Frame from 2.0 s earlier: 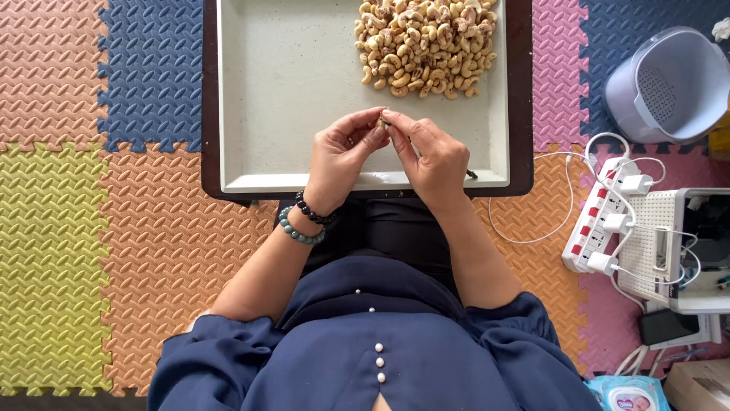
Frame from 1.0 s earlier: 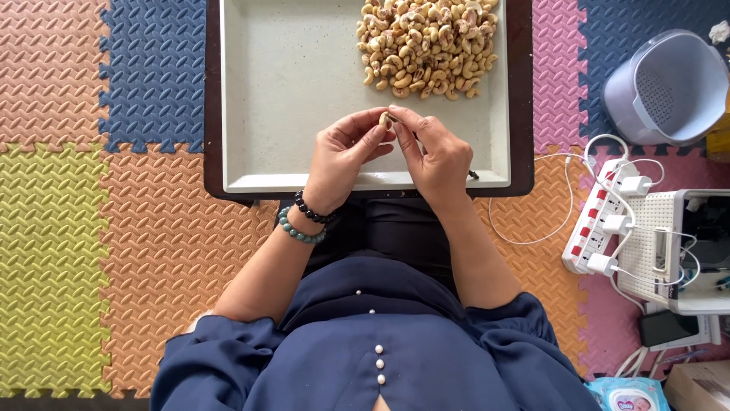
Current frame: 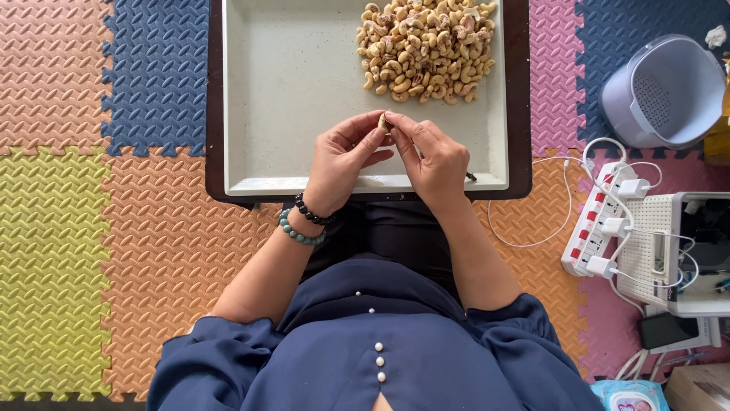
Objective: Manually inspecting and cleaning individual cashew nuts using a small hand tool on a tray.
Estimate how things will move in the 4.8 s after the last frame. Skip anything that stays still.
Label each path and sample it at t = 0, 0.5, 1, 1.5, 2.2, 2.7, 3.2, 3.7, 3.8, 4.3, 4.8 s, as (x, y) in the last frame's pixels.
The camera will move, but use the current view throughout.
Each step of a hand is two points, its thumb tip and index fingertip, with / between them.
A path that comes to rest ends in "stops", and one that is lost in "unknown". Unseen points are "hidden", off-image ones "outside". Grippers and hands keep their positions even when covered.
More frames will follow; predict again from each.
left hand: (380, 130)/(382, 113) (382, 134)/(381, 116) (382, 133)/(380, 115) (379, 130)/(380, 108) (373, 127)/(378, 107) (373, 129)/(377, 106) (375, 126)/(380, 108) (365, 119)/(379, 115) (364, 119)/(379, 117) (362, 119)/(375, 115) (379, 132)/(377, 109)

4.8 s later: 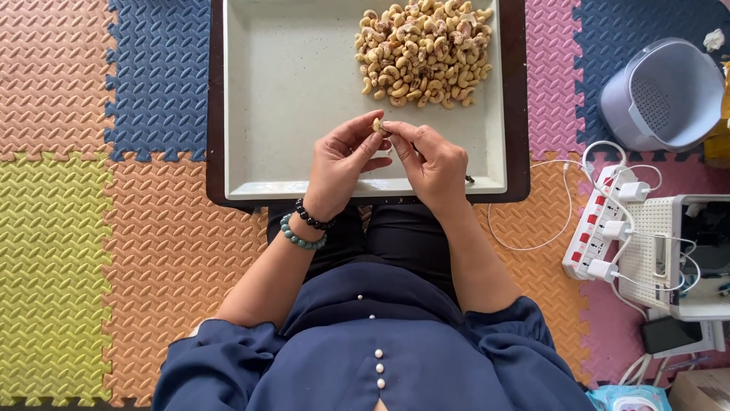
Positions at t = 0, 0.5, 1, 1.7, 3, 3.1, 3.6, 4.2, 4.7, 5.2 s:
small black-handled knife: (424, 156) (424, 157) (424, 157) (423, 156) (425, 157) (426, 157) (428, 151) (444, 148) (427, 152) (427, 153)
cashew nut: (378, 126) (376, 126) (376, 126) (376, 125) (381, 131) (383, 132) (324, 95) (259, 54) stops
left hand: (379, 135)/(377, 112) (380, 134)/(378, 114) (381, 134)/(378, 114) (378, 134)/(377, 114) (383, 137)/(381, 115) (388, 139)/(384, 117) (288, 51)/(288, 25) (356, 90)/(357, 75) (380, 136)/(376, 109) (374, 136)/(369, 115)
right hand: (392, 134)/(385, 125) (390, 134)/(383, 125) (389, 135)/(382, 122) (391, 136)/(383, 126) (392, 135)/(383, 126) (396, 130)/(387, 121) (396, 133)/(393, 115) (415, 121)/(415, 94) (388, 135)/(380, 121) (391, 140)/(382, 127)

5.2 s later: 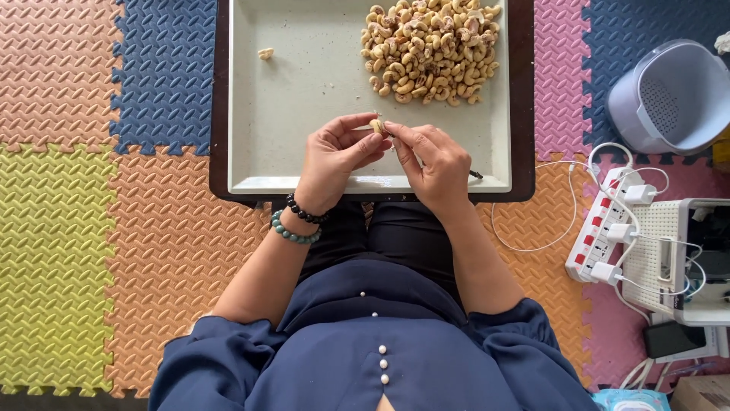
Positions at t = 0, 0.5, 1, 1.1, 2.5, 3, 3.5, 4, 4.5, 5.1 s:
left hand: (379, 136)/(374, 116) (383, 141)/(378, 122) (385, 143)/(379, 121) (387, 145)/(380, 122) (373, 129)/(369, 120) (379, 139)/(380, 121) (372, 133)/(383, 129) stops

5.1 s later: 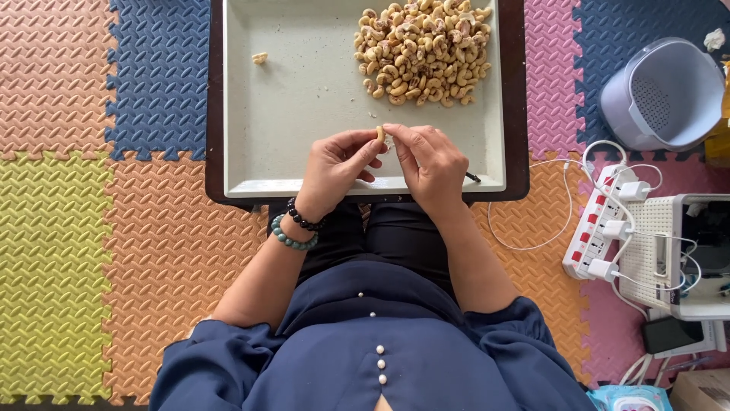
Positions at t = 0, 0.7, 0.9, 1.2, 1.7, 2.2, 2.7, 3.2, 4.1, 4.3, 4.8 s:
cashew nut: (380, 134) (379, 135) (384, 135) (379, 132) (383, 133) (369, 132) (258, 20) (244, 11) stops
cashew nut: hidden hidden hidden hidden hidden hidden hidden (365, 70) (373, 122) stops
left hand: (377, 143)/(378, 132) (374, 140)/(376, 124) (377, 143)/(378, 125) (372, 138)/(374, 122) (375, 140)/(376, 123) (368, 139)/(370, 117) (266, 33)/(262, 5) (357, 74)/(359, 63) (368, 129)/(368, 115) (368, 131)/(367, 116) (373, 134)/(368, 124)

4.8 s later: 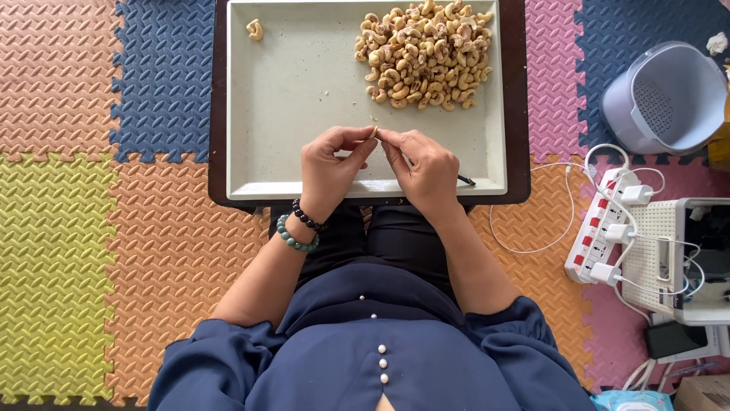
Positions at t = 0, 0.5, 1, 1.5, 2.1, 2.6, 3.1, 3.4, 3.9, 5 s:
small black-handled knife: (423, 160) (426, 159) (482, 206) (500, 379) (509, 397) (508, 195) (432, 137) (420, 143) (421, 146) (427, 148)
cashew nut: (374, 132) (367, 130) (362, 127) (379, 129) (322, 73) (273, 25) stops
cashew nut: hidden hidden hidden hidden hidden (371, 95) (368, 115) (375, 116) (375, 123) (372, 123)
left hand: (374, 141)/(369, 130) (366, 135)/(363, 125) (370, 139)/(360, 119) (373, 135)/(379, 104) (253, 28)/(252, 21) (363, 95)/(367, 88) (367, 119)/(365, 101) (375, 128)/(369, 106) (377, 133)/(371, 109) (373, 131)/(370, 112)
right hand: (383, 141)/(376, 135) (388, 138)/(378, 127) (458, 199)/(467, 124) (506, 400)/(467, 287) outside/(479, 325) (493, 205)/(511, 138) (397, 115)/(393, 90) (379, 125)/(376, 109) (381, 130)/(379, 113) (384, 132)/(375, 118)

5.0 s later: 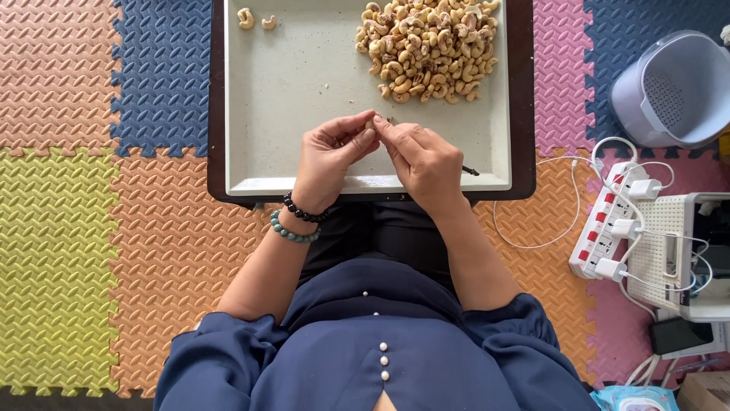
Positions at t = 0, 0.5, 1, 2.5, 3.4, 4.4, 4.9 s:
left hand: (372, 131)/(369, 112) (371, 129)/(370, 111) (374, 132)/(372, 112) (377, 135)/(374, 118) (376, 136)/(372, 123) (381, 142)/(374, 128) (380, 138)/(376, 127)

